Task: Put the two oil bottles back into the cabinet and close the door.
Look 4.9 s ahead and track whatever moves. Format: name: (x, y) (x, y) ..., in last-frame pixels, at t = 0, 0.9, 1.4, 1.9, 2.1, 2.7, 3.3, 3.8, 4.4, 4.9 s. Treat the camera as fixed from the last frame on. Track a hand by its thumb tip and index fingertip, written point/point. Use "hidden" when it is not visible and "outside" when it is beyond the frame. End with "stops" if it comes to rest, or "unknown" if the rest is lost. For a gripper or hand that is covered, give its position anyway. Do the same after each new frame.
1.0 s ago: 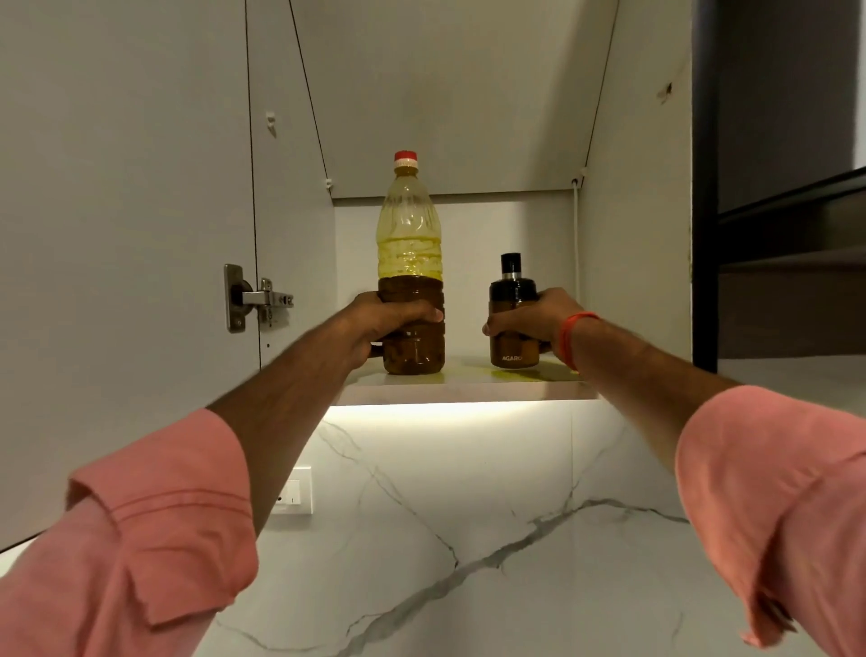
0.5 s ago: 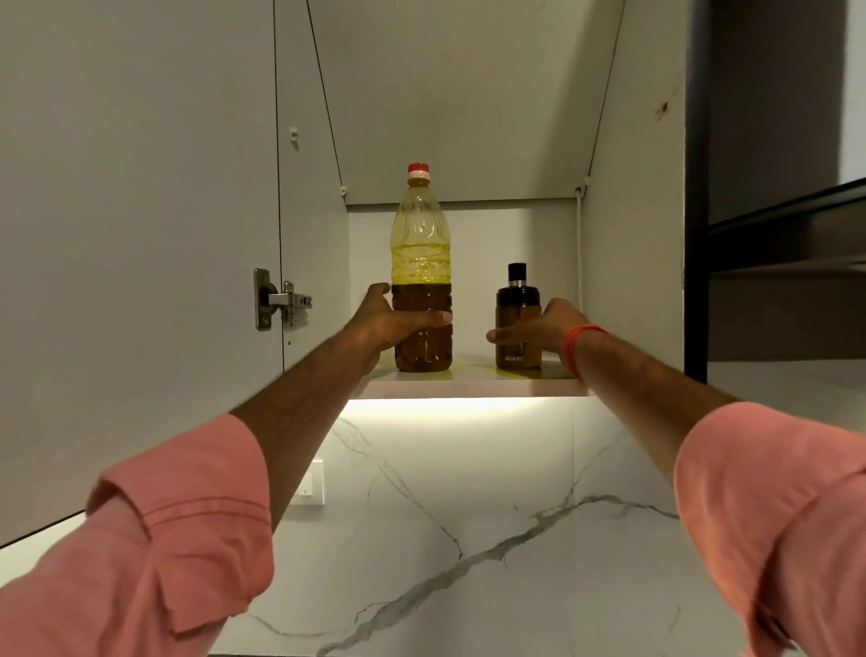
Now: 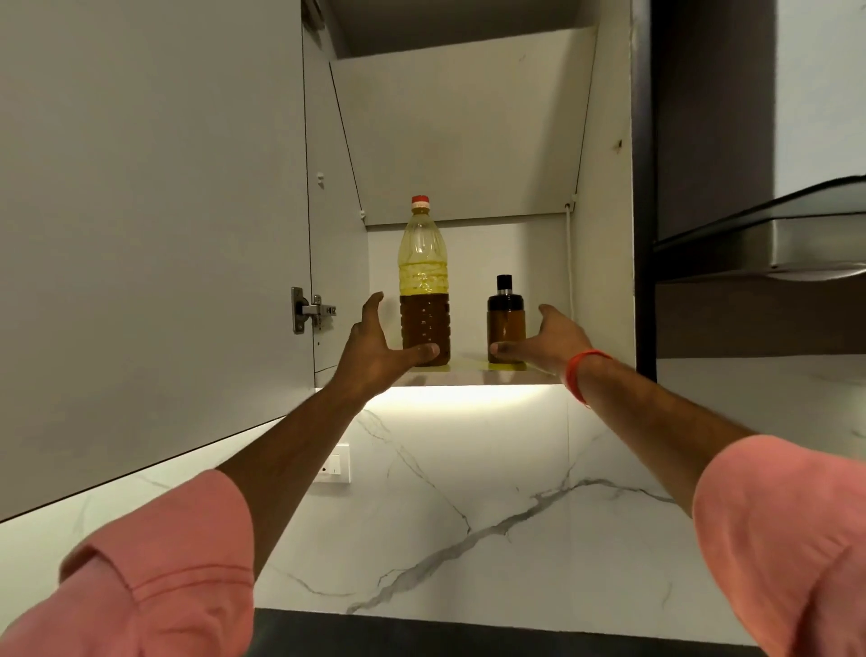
brown cabinet door with white inner side: (152, 224) (152, 224) (152, 224) (152, 224) (147, 106) (259, 109) (453, 182) (466, 183) (463, 174) (458, 182)
left hand: (439, 345)/(379, 290) (311, 398)/(242, 247) unknown
right hand: (490, 345)/(535, 313) (426, 360)/(509, 304) (172, 324)/(332, 254) unknown

